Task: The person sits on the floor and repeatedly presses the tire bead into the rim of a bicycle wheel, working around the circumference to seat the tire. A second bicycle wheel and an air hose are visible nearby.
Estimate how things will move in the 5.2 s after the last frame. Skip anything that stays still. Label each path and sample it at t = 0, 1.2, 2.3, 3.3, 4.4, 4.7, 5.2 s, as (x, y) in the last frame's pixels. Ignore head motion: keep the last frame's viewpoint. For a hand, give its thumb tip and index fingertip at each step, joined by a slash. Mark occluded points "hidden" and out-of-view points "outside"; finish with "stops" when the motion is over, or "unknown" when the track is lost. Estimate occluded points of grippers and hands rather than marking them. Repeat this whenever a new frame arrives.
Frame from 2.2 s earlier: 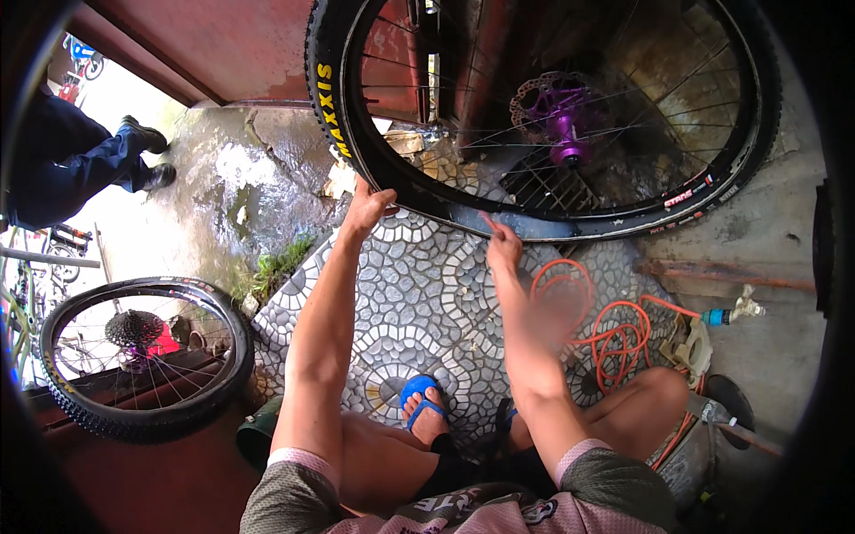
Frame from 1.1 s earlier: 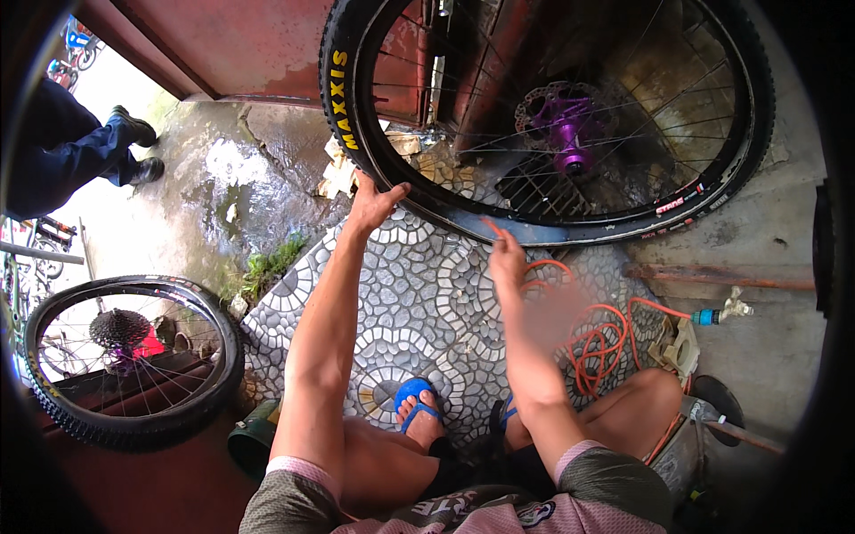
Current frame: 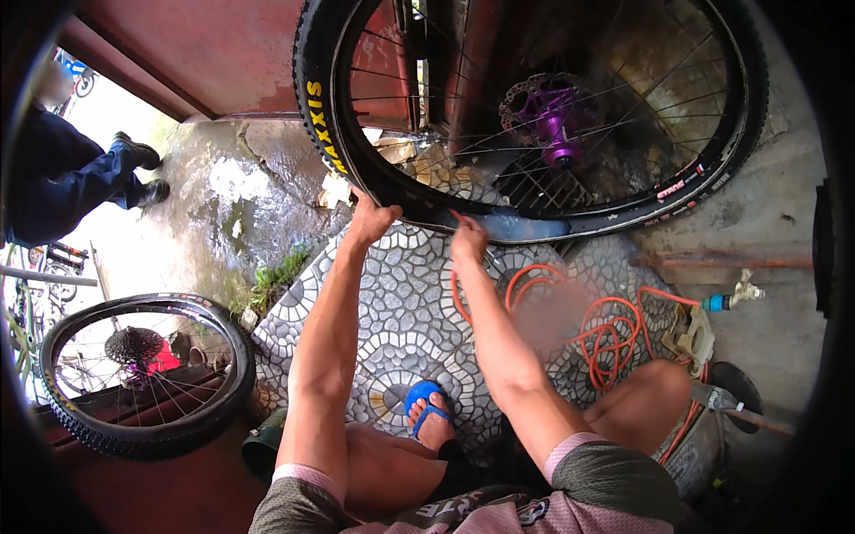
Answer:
orange hose: (585, 318) (578, 317) (573, 318) (573, 316) (580, 308) (575, 306) (569, 308)
left hand: (389, 205)/(378, 189) (396, 205)/(368, 175) (396, 205)/(372, 183) (395, 203)/(377, 182) (376, 185)/(378, 185) (366, 188)/(385, 190) (362, 190)/(389, 188)
right hand: (464, 225)/(458, 220) (433, 208)/(424, 206) (435, 213)/(427, 209) (438, 212)/(428, 208) (453, 225)/(448, 218) (416, 207)/(415, 208) (402, 208)/(398, 210)

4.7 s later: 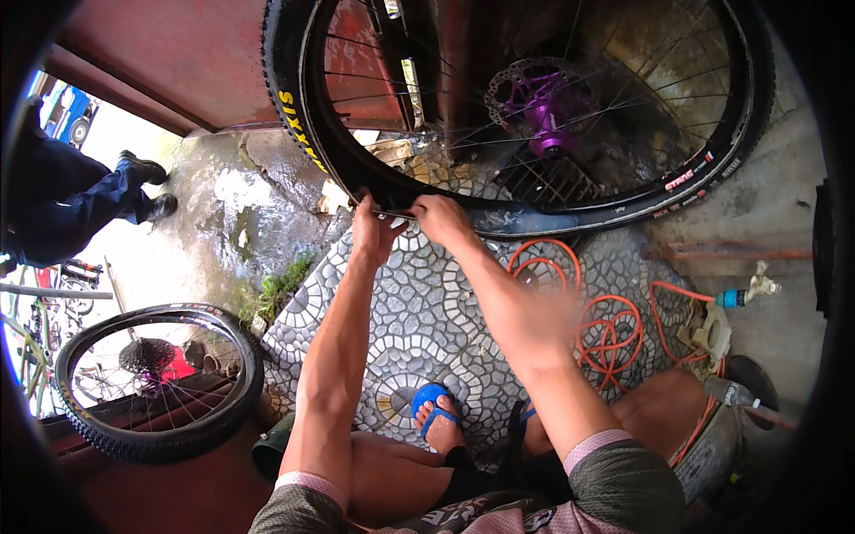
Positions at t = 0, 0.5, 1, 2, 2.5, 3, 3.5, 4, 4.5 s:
left hand: (364, 191)/(385, 191) (360, 193)/(388, 190) (360, 187)/(396, 186) (332, 178)/(348, 163) (327, 176)/(347, 163) (334, 175)/(359, 164) (335, 176)/(358, 166) stops
right hand: (417, 208)/(417, 208) (402, 209)/(398, 211) (424, 215)/(422, 218) (385, 192)/(388, 191) (359, 191)/(367, 191) (383, 195)/(386, 192) (368, 184)/(374, 183) (387, 198)/(391, 196) (384, 192)/(387, 195)

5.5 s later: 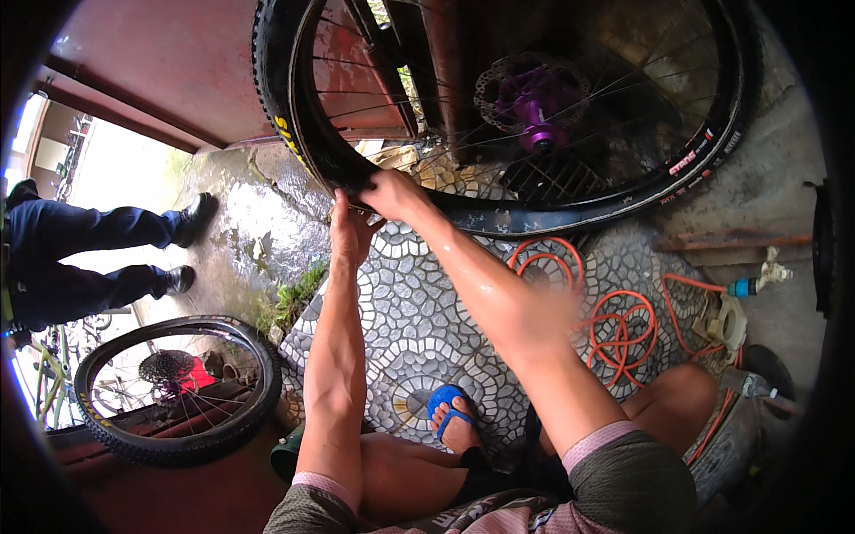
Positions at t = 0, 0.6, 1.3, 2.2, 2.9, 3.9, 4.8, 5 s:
Maxxis bicycle wheel with purple hub and brake rotor: (530, 101) (535, 99) (537, 98) (531, 104) (537, 100) (548, 102) (540, 100) (537, 101)
orange hose: (590, 303) (597, 308) (596, 307) (596, 309) (589, 314) stops
left hand: (333, 191)/(361, 179) (327, 185)/(363, 172) (327, 189)/(357, 177) (323, 194)/(346, 182) (347, 159)/(315, 157) (315, 150)/(322, 146) (306, 151)/(322, 149) (303, 150)/(317, 146)
right hand: (364, 194)/(370, 193) (358, 187)/(367, 190) (377, 189)/(382, 188) (417, 215)/(415, 213) (421, 234)/(417, 217) (369, 180)/(372, 188) (346, 177)/(348, 163) (357, 206)/(362, 175)

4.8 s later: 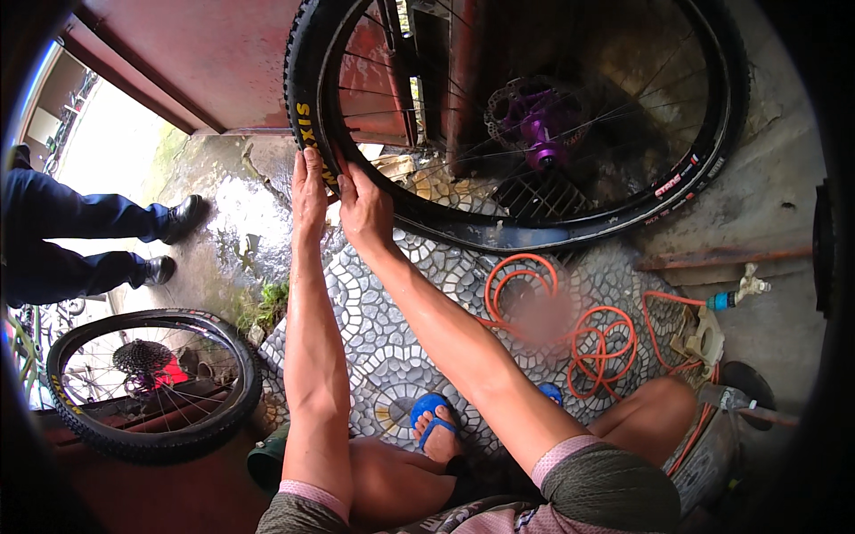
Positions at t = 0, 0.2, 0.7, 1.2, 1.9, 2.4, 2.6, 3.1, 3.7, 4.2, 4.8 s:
left hand: (307, 149)/(321, 150) (305, 148)/(315, 146) (304, 151)/(311, 145) (307, 153)/(305, 149) (295, 159)/(337, 142) (291, 156)/(336, 149) (292, 157)/(335, 143) (286, 157)/(329, 146) (291, 156)/(332, 142) stops
right hand: (345, 179)/(347, 165) (351, 209)/(358, 179) (371, 226)/(379, 221) (384, 227)/(391, 218) (382, 217)/(385, 209) (366, 197)/(370, 190) (375, 211)/(380, 205) (354, 190)/(357, 185) (376, 219)/(381, 214) (371, 208)/(374, 203) (381, 221)/(385, 216)

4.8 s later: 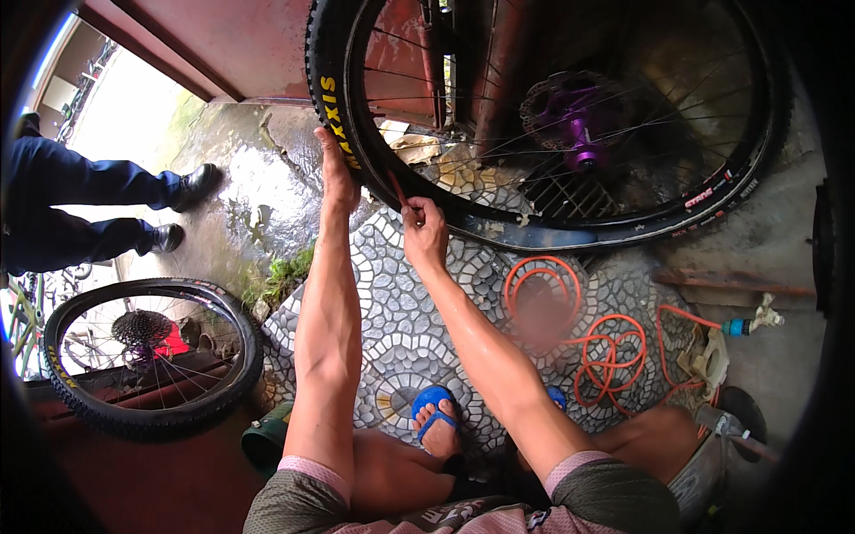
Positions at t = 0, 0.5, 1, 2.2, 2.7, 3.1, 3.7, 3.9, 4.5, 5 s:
Maxxis bicycle wheel with purple hub and brake rotor: (574, 117) (575, 116) (575, 118) (620, 134) (639, 157) (644, 158) (581, 131) (570, 133) (574, 132) (598, 138)
orange hose: (585, 331) (584, 331) (584, 334) (652, 320) (613, 330) (597, 326) (604, 332) (593, 335) (593, 329) (603, 334)
left hand: (313, 131)/(355, 119) (313, 130)/(351, 119) (309, 132)/(351, 123) outside (404, 28)/outside (374, 86)/outside (353, 209)/(308, 153) (342, 220)/(292, 167) (347, 221)/(296, 163) (343, 225)/(289, 170)
right hand: (400, 202)/(405, 198) (400, 206)/(404, 202) (381, 178)/(384, 166) (586, 268)/(582, 254) (399, 243)/(401, 240) (464, 267)/(466, 259) (429, 248)/(430, 238) (391, 237)/(391, 229) (427, 245)/(428, 240) (409, 239)/(407, 238)

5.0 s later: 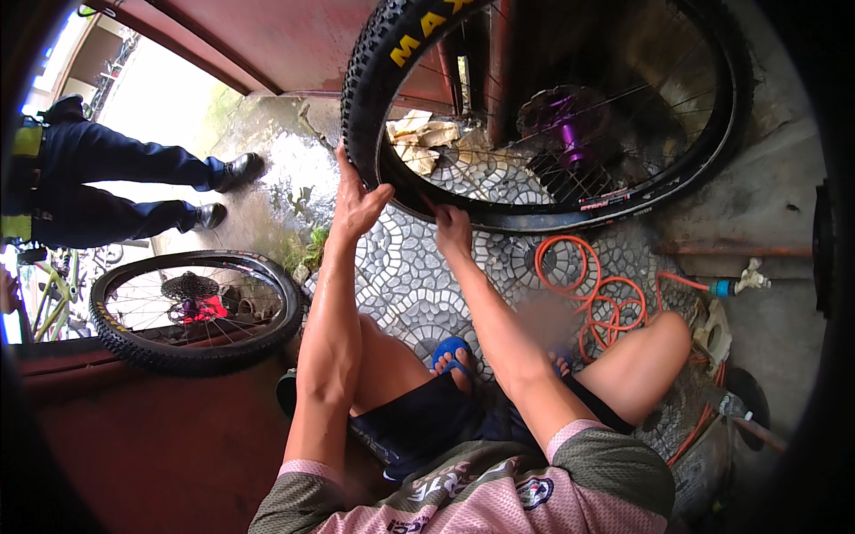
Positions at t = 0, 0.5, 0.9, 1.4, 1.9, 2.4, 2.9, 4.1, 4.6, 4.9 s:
Maxxis bicycle wheel with purple hub and brake rotor: (564, 120) (541, 118) (547, 119) (542, 119) (545, 117) (551, 116) (550, 116) (541, 119) stops
left hand: (372, 194)/(329, 156) (373, 193)/(333, 155) (379, 184)/(343, 147) (374, 184)/(323, 151) (375, 182)/(321, 149) (367, 180)/(314, 150) (380, 179)/(339, 137) (372, 181)/(328, 144) stops
right hand: (423, 211)/(422, 211) (406, 202)/(401, 202) (415, 205)/(411, 207) (420, 208)/(419, 206) (410, 201)/(406, 200) (411, 219)/(410, 216) (420, 207)/(415, 204) (406, 211)/(403, 208) stops

